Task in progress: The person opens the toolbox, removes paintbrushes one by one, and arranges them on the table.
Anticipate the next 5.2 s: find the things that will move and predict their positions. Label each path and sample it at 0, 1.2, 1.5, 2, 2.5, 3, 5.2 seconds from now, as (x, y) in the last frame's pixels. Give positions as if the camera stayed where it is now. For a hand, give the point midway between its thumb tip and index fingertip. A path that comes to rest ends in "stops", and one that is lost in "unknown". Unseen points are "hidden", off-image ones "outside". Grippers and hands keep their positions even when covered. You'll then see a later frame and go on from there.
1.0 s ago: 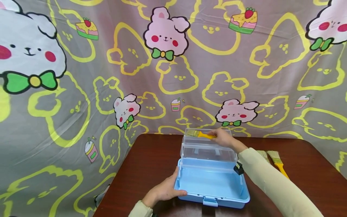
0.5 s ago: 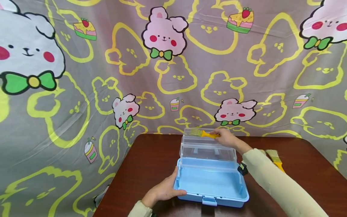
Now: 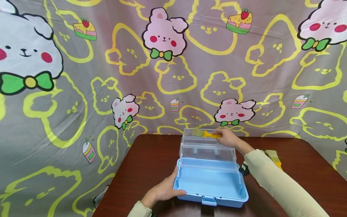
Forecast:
yellow-handled paintbrush: (207, 134) (239, 132) (249, 135) (266, 139) (281, 146) (292, 152) hidden
right hand: (215, 137) (251, 138) (262, 142) (280, 147) (296, 154) (308, 160) unknown

